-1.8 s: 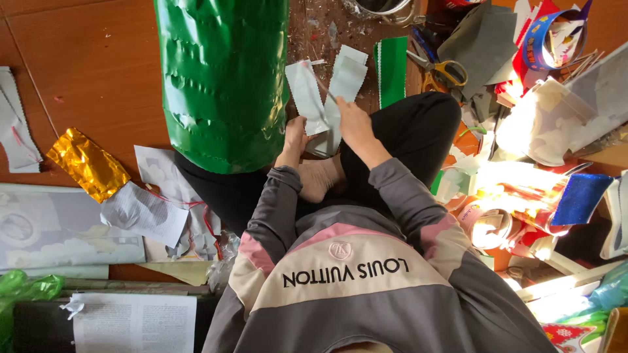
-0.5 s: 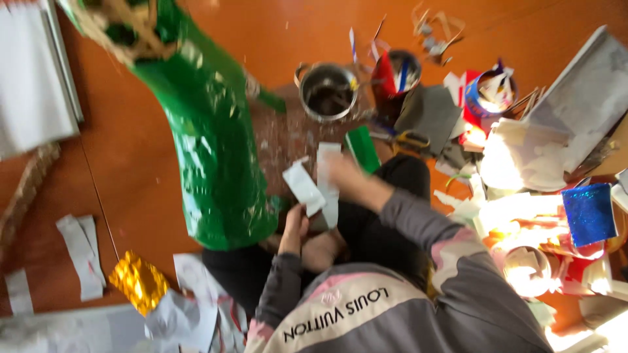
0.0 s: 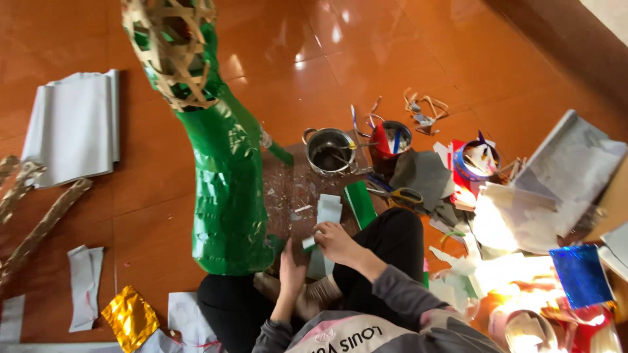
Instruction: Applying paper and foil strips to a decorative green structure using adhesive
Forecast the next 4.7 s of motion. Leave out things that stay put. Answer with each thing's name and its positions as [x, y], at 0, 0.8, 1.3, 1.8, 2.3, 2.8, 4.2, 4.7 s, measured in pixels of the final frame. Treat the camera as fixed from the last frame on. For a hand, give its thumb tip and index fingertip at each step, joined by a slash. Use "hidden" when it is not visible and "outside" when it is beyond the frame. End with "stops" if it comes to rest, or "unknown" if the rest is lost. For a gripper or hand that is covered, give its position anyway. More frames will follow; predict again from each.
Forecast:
green foil strip with white back: [309, 242] [265, 200] [200, 102] [201, 99] [201, 104] [200, 105] [192, 99] [192, 96]
left hand: [305, 259]/[290, 238] [223, 223]/[217, 219] [135, 89]/[138, 84] [146, 74]/[149, 72] [149, 66]/[160, 72] [162, 71]/[182, 75] [139, 82]/[176, 75] [144, 85]/[160, 111]
right hand: [320, 243]/[317, 243] [283, 162]/[279, 160] [230, 71]/[228, 79] [219, 71]/[219, 75] [218, 73]/[220, 77] [216, 71]/[197, 73] [217, 85]/[216, 54] [223, 84]/[215, 57]

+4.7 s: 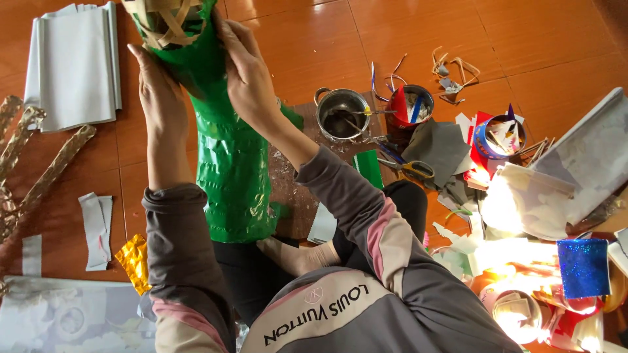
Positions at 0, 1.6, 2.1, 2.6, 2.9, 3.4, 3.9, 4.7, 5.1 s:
green foil strip with white back: [369, 168] [369, 168] [367, 171] [367, 170] [373, 157] [305, 204] [304, 197] [302, 192] [305, 203]
thin glue stick: [354, 126] [354, 126] [354, 126] [354, 126] [354, 126] [354, 126] [361, 126] [332, 177] [304, 198]
left hand: [132, 51]/[154, 82] [315, 213]/[319, 203] [304, 224]/[308, 219] [299, 219]/[304, 216] [304, 219]/[308, 214] [308, 213]/[303, 203] [310, 204]/[301, 208] [307, 207]/[302, 205] [310, 211]/[305, 211]
right hand: [226, 49]/[217, 17] [324, 202]/[327, 200] [369, 172]/[383, 168] [377, 167]/[382, 162] [380, 166]/[382, 160] [314, 191]/[312, 188] [362, 134]/[365, 139] [348, 188]/[345, 184] [328, 209]/[317, 201]

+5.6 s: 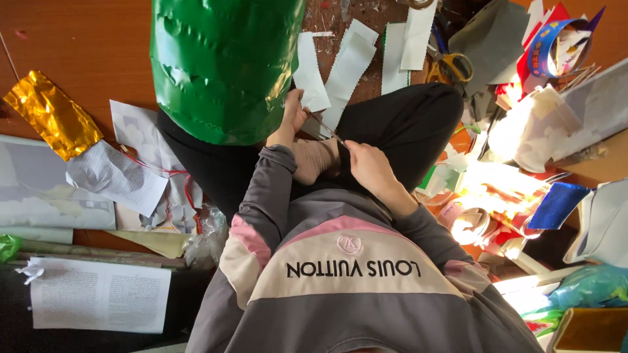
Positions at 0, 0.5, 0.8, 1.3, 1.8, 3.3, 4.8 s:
green foil strip with white back: [310, 74] [309, 75] [308, 80] [306, 79] [304, 78] [334, 99] hidden
thin glue stick: [326, 127] [350, 124] [316, 69] [329, 70] [319, 66] outside outside
left hand: [306, 92]/[304, 93] [303, 92]/[300, 92] [303, 96]/[295, 95] [303, 93]/[295, 95] [300, 94]/[293, 96] [320, 94]/[319, 98] unknown
right hand: [354, 152]/[348, 143] [369, 149]/[362, 134] [337, 102]/[328, 85] [349, 102]/[338, 84] [339, 97]/[331, 85] [339, 103]/[347, 110] unknown

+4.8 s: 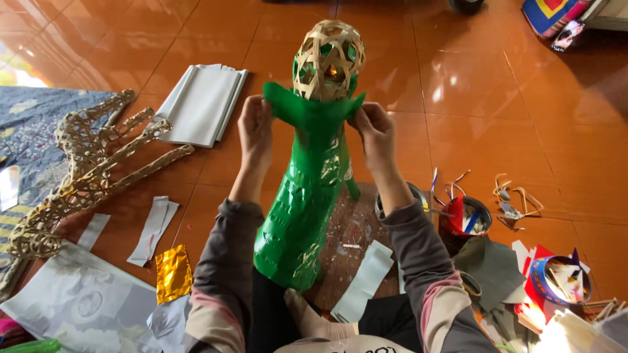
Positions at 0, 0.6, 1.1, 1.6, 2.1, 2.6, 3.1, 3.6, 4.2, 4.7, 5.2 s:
green foil strip with white back: [314, 113] [320, 113] [319, 114] [317, 113] [320, 112] [312, 109] [305, 106] [300, 103] stops
green foil strip with white back: [423, 249] [423, 249] [423, 249] [423, 249] [423, 249] [423, 249] [423, 249] [422, 247] [351, 272] [344, 270] [345, 269]
left hand: [266, 100]/[271, 100] [290, 85]/[296, 89] [297, 87]/[299, 86] [285, 99]/[287, 85] [291, 92]/[296, 67] [258, 120]/[262, 109] [340, 301]/[344, 300] [334, 291]/[339, 288] [341, 282]/[340, 280] [340, 283]/[336, 273] [340, 277]/[331, 272]
right hand: [356, 111]/[353, 111] [353, 102]/[348, 108] [349, 102]/[346, 106] [349, 112]/[350, 107] [357, 95]/[367, 78] [394, 148]/[384, 148] [378, 280]/[378, 282] [419, 263]/[424, 262] [344, 282]/[346, 286] [416, 237]/[416, 225] [410, 227]/[409, 224]

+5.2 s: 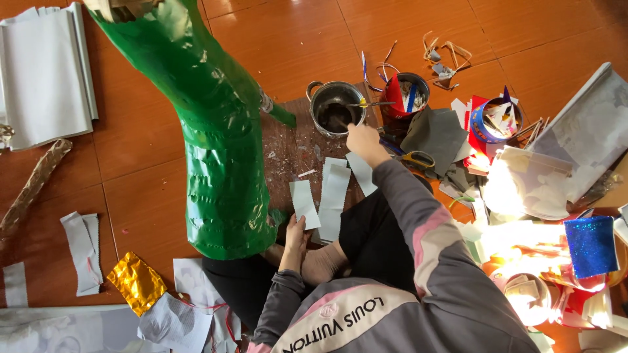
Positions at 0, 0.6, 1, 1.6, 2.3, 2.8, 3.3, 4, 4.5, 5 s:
green foil strip with white back: [304, 204] [291, 194] [284, 199] [286, 196] [279, 195] [280, 197] [288, 197] [308, 202] [319, 213] [326, 208]
thin glue stick: [342, 124] [330, 192] [307, 192] [315, 225] [327, 214] [296, 191] [306, 189] [349, 127] stops
left hand: [304, 211]/[294, 209] [303, 207]/[295, 202] [310, 211]/[299, 207] [308, 210]/[309, 212] [302, 209]/[299, 214] [302, 209]/[300, 211] [303, 212]/[304, 212] [305, 211]/[304, 209] [306, 218]/[308, 213] [308, 217]/[300, 206]
right hand: [352, 135]/[350, 131] [343, 200]/[338, 200] [336, 200]/[320, 193] [342, 242]/[335, 232] [348, 230]/[342, 221] [317, 213]/[304, 197] [317, 202]/[316, 200] [348, 141]/[351, 138] [330, 223]/[322, 223] [329, 208]/[326, 208]

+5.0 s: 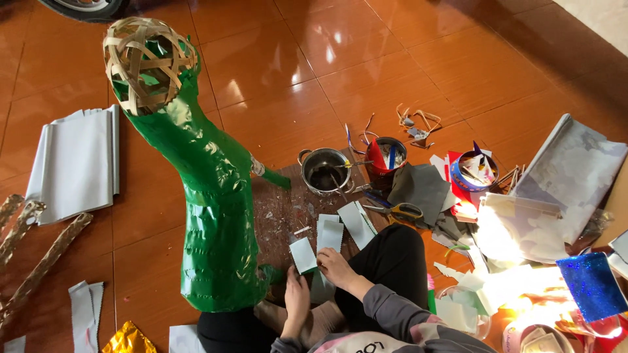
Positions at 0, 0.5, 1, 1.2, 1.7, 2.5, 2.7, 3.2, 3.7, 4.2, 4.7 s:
green foil strip with white back: [303, 256] [299, 257] [301, 256] [300, 255] [304, 254] [174, 162] [143, 115] [154, 104] [159, 109] stops
left hand: [301, 275]/[294, 266] [302, 272]/[302, 269] [302, 269]/[302, 269] [303, 269]/[302, 267] [289, 261]/[289, 253] [127, 178]/[130, 181] [89, 129]/[100, 129] [104, 102]/[118, 108] [106, 96]/[121, 105] [114, 94]/[125, 102] [90, 109]/[106, 101]
right hand: [322, 265]/[319, 265] [316, 264]/[315, 263] [317, 259]/[316, 261] [315, 259]/[315, 260] [306, 258]/[301, 249] [221, 132]/[221, 127] [202, 101]/[202, 98] [200, 95]/[199, 99] [196, 96]/[197, 101] [193, 96]/[201, 103] [206, 89]/[204, 84]

